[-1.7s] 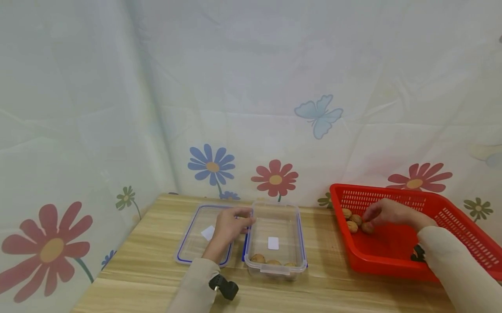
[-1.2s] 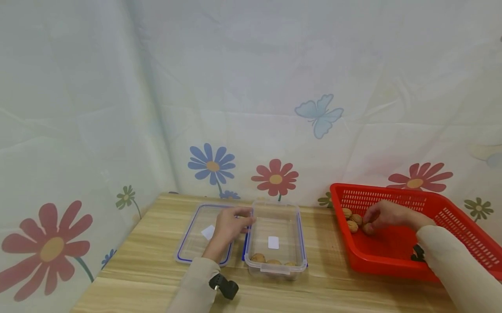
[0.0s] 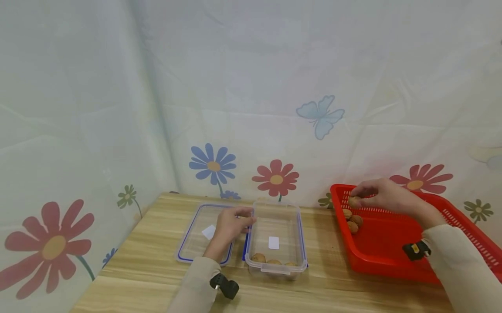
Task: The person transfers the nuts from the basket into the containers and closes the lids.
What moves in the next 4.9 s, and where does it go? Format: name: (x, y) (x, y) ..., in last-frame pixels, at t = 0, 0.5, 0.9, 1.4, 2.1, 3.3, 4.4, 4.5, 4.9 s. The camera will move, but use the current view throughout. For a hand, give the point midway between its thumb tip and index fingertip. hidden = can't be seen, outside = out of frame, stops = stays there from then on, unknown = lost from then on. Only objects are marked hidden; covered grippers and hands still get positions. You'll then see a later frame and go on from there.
brown walnut: (355, 202) (342, 199) (324, 205) (299, 210) (273, 228) (260, 249) stops
right hand: (344, 201) (334, 198) (316, 202) (292, 207) (267, 224) (252, 246) (262, 224) (265, 220) (284, 206)

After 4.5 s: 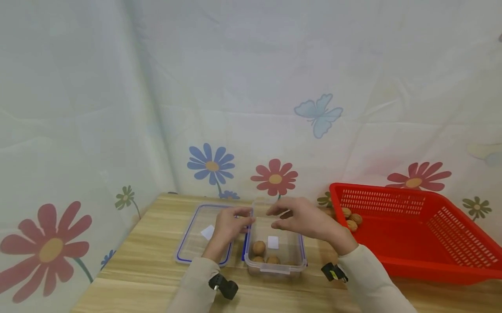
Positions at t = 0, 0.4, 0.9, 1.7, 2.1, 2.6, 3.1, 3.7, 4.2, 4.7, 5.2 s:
brown walnut: (356, 219) (356, 219) (356, 219) (356, 219) (356, 219) (356, 219) (356, 219) (360, 222) (360, 219) (357, 205) (350, 194)
right hand: (264, 219) (283, 205) (310, 192) (335, 192) (342, 197) (347, 205) (347, 211) (347, 218) (347, 215) (345, 202) (340, 191)

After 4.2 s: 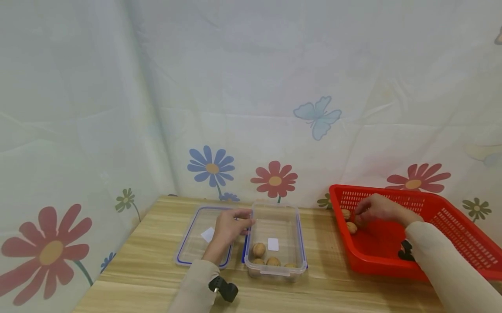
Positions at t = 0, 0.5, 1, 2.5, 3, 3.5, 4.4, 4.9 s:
brown walnut: (359, 220) (356, 206) (349, 195) (294, 212) (280, 226) (276, 237) (272, 248) (273, 251)
right hand: (347, 216) (345, 203) (339, 193) (287, 209) (274, 221) (268, 233) (264, 243) (264, 248)

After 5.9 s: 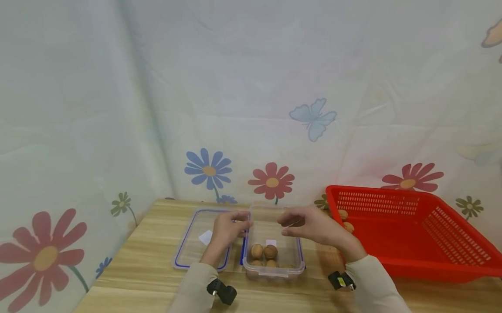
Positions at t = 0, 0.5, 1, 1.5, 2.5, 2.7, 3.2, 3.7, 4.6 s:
right hand: (275, 226) (305, 201) (332, 189) (339, 195) (338, 213) (337, 214) (336, 216) (336, 220) (337, 224)

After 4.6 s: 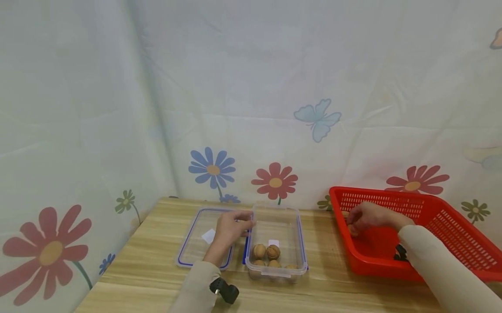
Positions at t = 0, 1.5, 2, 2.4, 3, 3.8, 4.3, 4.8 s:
brown walnut: (354, 230) (341, 197) (323, 204) (309, 213) (300, 223) (290, 241) (289, 247) (289, 249)
right hand: (340, 225) (333, 195) (318, 201) (304, 210) (294, 219) (284, 237) (282, 243) (282, 245)

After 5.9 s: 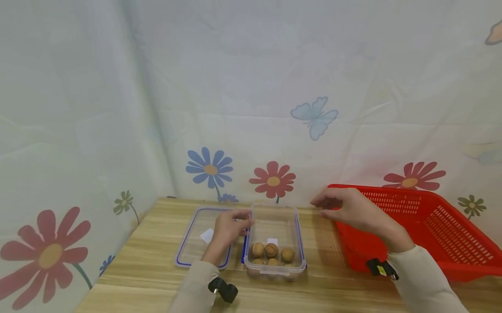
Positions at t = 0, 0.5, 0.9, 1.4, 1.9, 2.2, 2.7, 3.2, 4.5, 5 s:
brown walnut: (344, 213) (344, 213) (344, 213) (344, 213) (344, 213) (344, 212) (347, 218) (347, 215) (321, 190) (296, 200)
right hand: (308, 210) (327, 192) (332, 190) (335, 196) (334, 205) (334, 208) (336, 215) (336, 213) (316, 188) (290, 199)

